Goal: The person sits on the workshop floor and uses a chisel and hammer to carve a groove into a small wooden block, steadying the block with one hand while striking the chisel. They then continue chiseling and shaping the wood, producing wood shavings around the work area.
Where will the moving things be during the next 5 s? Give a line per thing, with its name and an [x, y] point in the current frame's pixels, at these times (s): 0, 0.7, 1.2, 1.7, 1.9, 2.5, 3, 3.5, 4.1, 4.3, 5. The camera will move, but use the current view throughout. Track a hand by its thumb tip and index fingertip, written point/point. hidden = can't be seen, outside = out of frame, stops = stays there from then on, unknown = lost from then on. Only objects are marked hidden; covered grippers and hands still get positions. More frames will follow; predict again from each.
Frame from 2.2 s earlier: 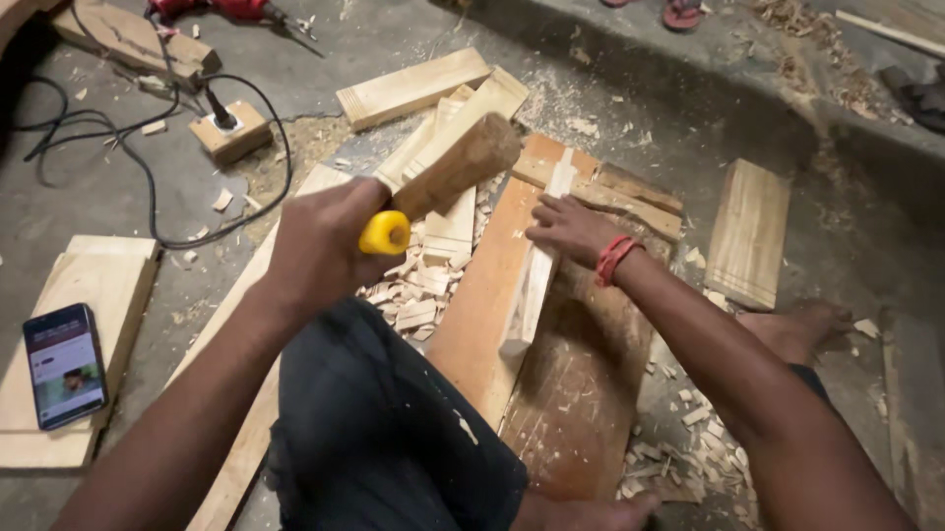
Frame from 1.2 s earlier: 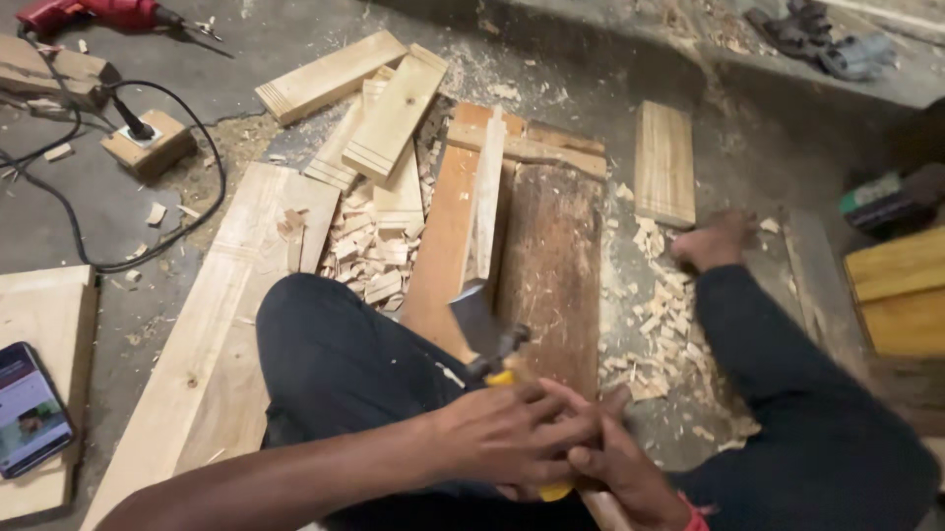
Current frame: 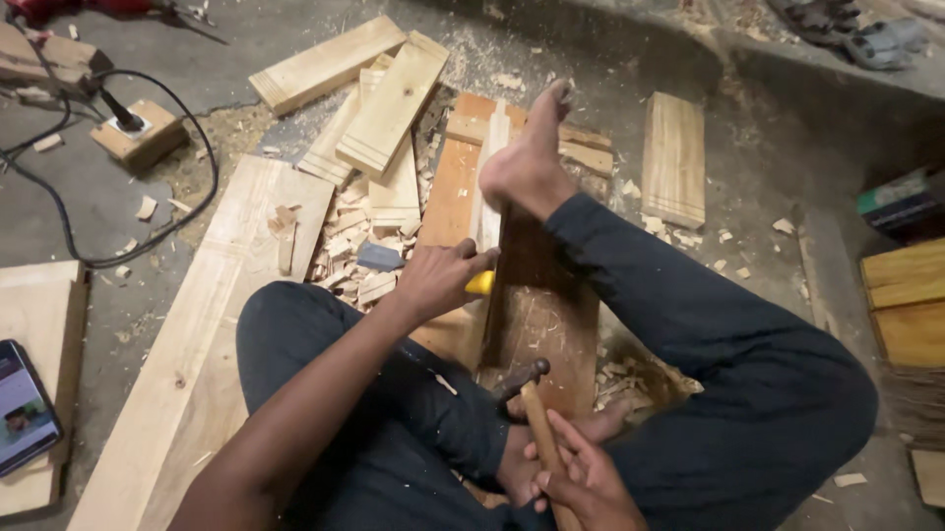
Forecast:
yellow-handled chisel: [425, 270] [443, 226] [471, 237] [475, 235] [469, 241] [469, 242] [465, 243] [470, 231] [468, 240] [466, 246] [489, 227]
left hand: [480, 298]/[498, 252] [481, 233]/[464, 232] [517, 248]/[493, 253] [519, 247]/[495, 252] [515, 248]/[491, 253] [511, 252]/[489, 255] [508, 254]/[488, 254] [513, 244]/[494, 244] [507, 256]/[488, 254] [505, 261]/[488, 259] [529, 245]/[507, 244]
right hand: [543, 479]/[546, 413] [544, 439]/[556, 388] stops

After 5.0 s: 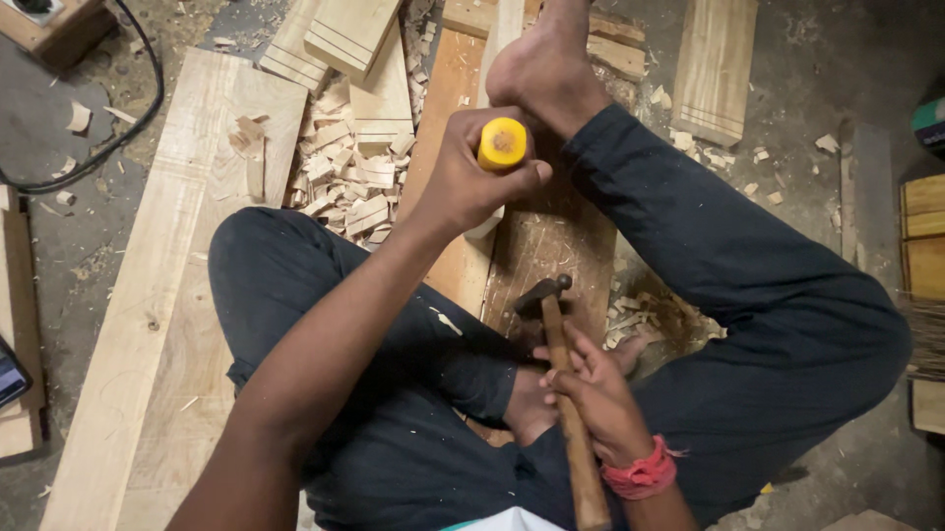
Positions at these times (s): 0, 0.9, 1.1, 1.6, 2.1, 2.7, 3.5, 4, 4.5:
yellow-handled chisel: [499, 148] [510, 157] [520, 158] [526, 156] [521, 155] [510, 158] [500, 170] [500, 179] [458, 161]
ball-peen hammer with wooden handle: [565, 388] [604, 182] [746, 141] [704, 159] [673, 179] [789, 190] [606, 206] [586, 220] [690, 289]
left hand: [548, 171]/[520, 168] [553, 183]/[530, 167] [561, 186]/[531, 173] [563, 191]/[550, 176] [558, 191]/[542, 177] [545, 187]/[522, 175] [528, 199]/[514, 189] [518, 206]/[510, 192] [500, 176]/[482, 179]
right hand: [552, 376]/[568, 321] [615, 229]/[635, 127] [712, 248]/[773, 126] [700, 249]/[730, 184] [674, 246]/[680, 244] [733, 246]/[733, 248] [615, 238]/[625, 227] [590, 255]/[606, 236] [666, 278]/[671, 254]

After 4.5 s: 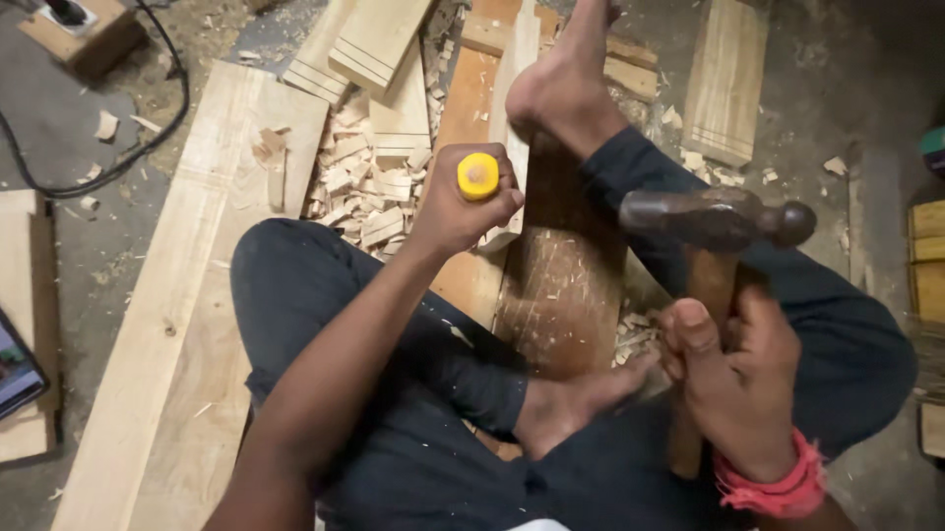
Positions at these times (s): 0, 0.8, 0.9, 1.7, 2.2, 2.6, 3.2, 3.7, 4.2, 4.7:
yellow-handled chisel: [477, 177] [513, 173] [513, 170] [520, 171] [530, 172] [518, 173] [522, 184] [517, 193] [512, 196] [509, 195]
ball-peen hammer with wooden handle: [706, 310] [706, 283] [709, 273] [724, 179] [767, 168] [792, 185] [607, 206] [607, 214] [598, 210] [621, 198]
left hand: [517, 193]/[499, 195] [552, 199]/[528, 191] [552, 198]/[530, 189] [554, 199]/[536, 191] [561, 199]/[543, 184] [548, 198]/[531, 192] [556, 201]/[541, 191] [548, 214]/[542, 198] [539, 213]/[533, 199] [533, 221]/[524, 213]
right hand: [682, 298]/[686, 274] [682, 289]/[698, 228] [688, 276]/[711, 202] [656, 195]/[694, 97] [663, 204]/[713, 126] [645, 204]/[669, 140] [612, 218]/[627, 205] [587, 210]/[601, 193] [599, 235]/[614, 221] [607, 233]/[610, 211]

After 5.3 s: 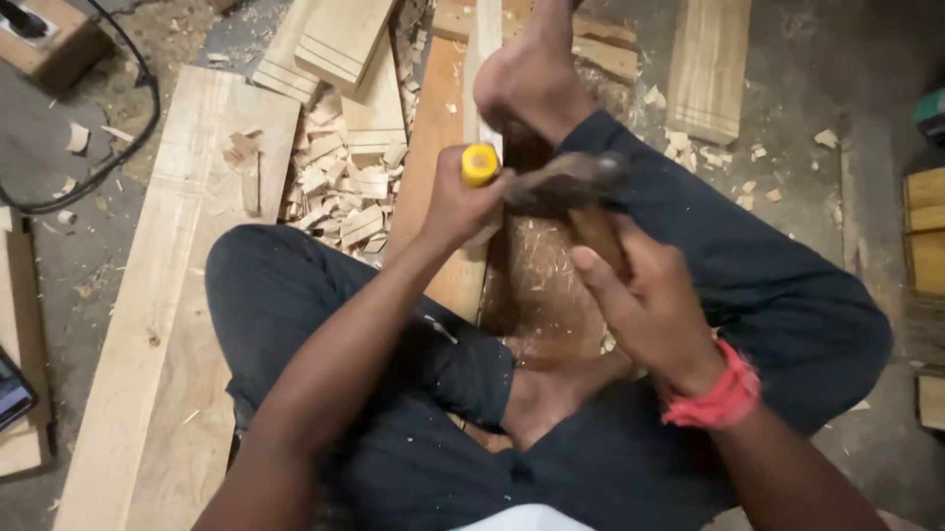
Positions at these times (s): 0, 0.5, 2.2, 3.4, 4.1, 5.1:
yellow-handled chisel: [478, 167] [483, 145] [534, 158] [517, 189] [556, 143] [542, 138]
ball-peen hammer with wooden handle: [605, 251] [717, 318] [884, 324] [800, 237] [733, 274] [866, 334]
left hand: [517, 175]/[496, 164] [533, 160]/[510, 131] [561, 192]/[549, 182] [531, 220]/[523, 206] [596, 179]/[583, 151] [569, 172]/[563, 122]
right hand: [584, 253]/[593, 238] [691, 310]/[678, 315] [471, 48]/[493, 44] [807, 237]/[780, 226] [716, 261]/[717, 271] [463, 42]/[487, 15]

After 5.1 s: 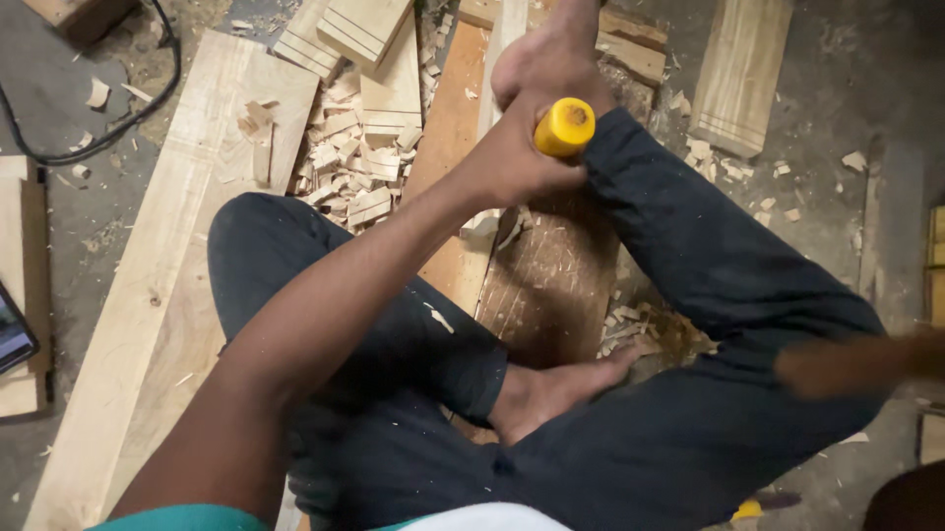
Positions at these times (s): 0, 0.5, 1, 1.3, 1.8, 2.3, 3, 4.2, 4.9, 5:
yellow-handled chisel: [558, 133] [549, 147] [541, 159] [539, 175] [527, 183] [592, 129] [576, 136] [562, 127] [554, 132] [554, 132]
ball-peen hammer with wooden handle: [871, 363] [882, 327] [837, 309] [611, 206] [606, 224] [744, 290] [732, 315] [781, 298] [682, 146] [823, 305]
left hand: [582, 170]/[581, 119] [571, 190]/[567, 174] [564, 200]/[562, 185] [560, 213]/[569, 187] [539, 218]/[541, 199] [622, 167]/[610, 131] [597, 182]/[591, 162] [584, 168]/[591, 119] [576, 175]/[580, 151] [575, 175]/[574, 150]
right hand: [488, 28]/[514, 2] [490, 41]/[521, 21] [581, 109]/[611, 111] [577, 191]/[609, 195] [608, 232]/[626, 232] [704, 274]/[699, 293] [703, 297]/[692, 311] [722, 152]/[735, 155] [653, 162]/[684, 166] [545, 74]/[572, 73]

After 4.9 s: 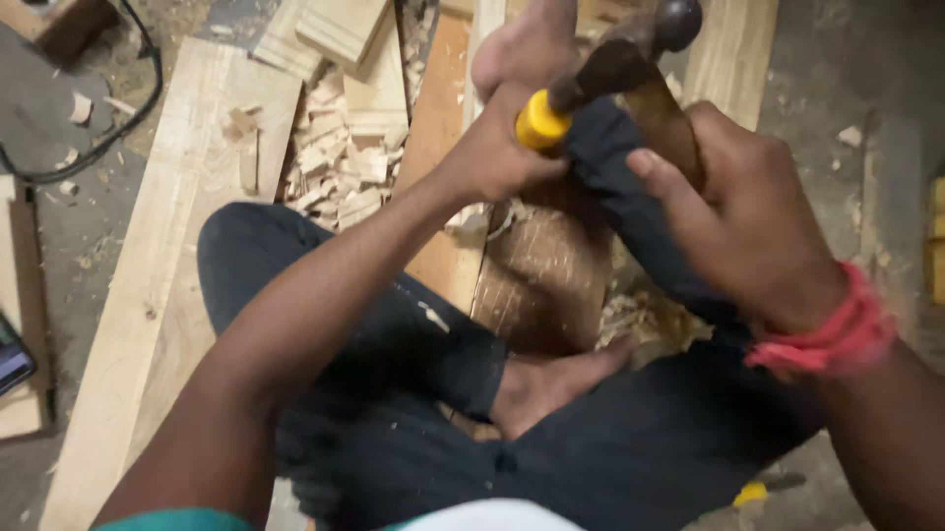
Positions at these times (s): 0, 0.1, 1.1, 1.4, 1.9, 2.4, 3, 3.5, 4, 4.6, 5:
yellow-handled chisel: [539, 124] [540, 124] [522, 147] [529, 152] [501, 149] [561, 128] [560, 145] [556, 143] [559, 137] [552, 136] [544, 140]
ball-peen hammer with wooden handle: [667, 133] [816, 288] [648, 192] [752, 228] [811, 214] [790, 259] [793, 208] [718, 174] [680, 169] [710, 147] [653, 166]
left hand: [564, 166]/[566, 142] [564, 167]/[562, 141] [545, 189]/[544, 172] [547, 194]/[542, 180] [549, 154]/[532, 145] [578, 171]/[580, 128] [577, 190]/[582, 144] [574, 188]/[590, 135] [577, 184]/[582, 150] [575, 180]/[584, 136] [567, 183]/[577, 136]
right hand: [639, 151]/[671, 153] [526, 66]/[554, 64] [615, 202]/[637, 196] [712, 196]/[713, 191] [767, 208]/[753, 212] [781, 234]/[789, 218] [768, 192]/[785, 155] [679, 175]/[692, 135] [655, 158]/[683, 109] [667, 138]/[696, 96] [658, 145]/[688, 110]

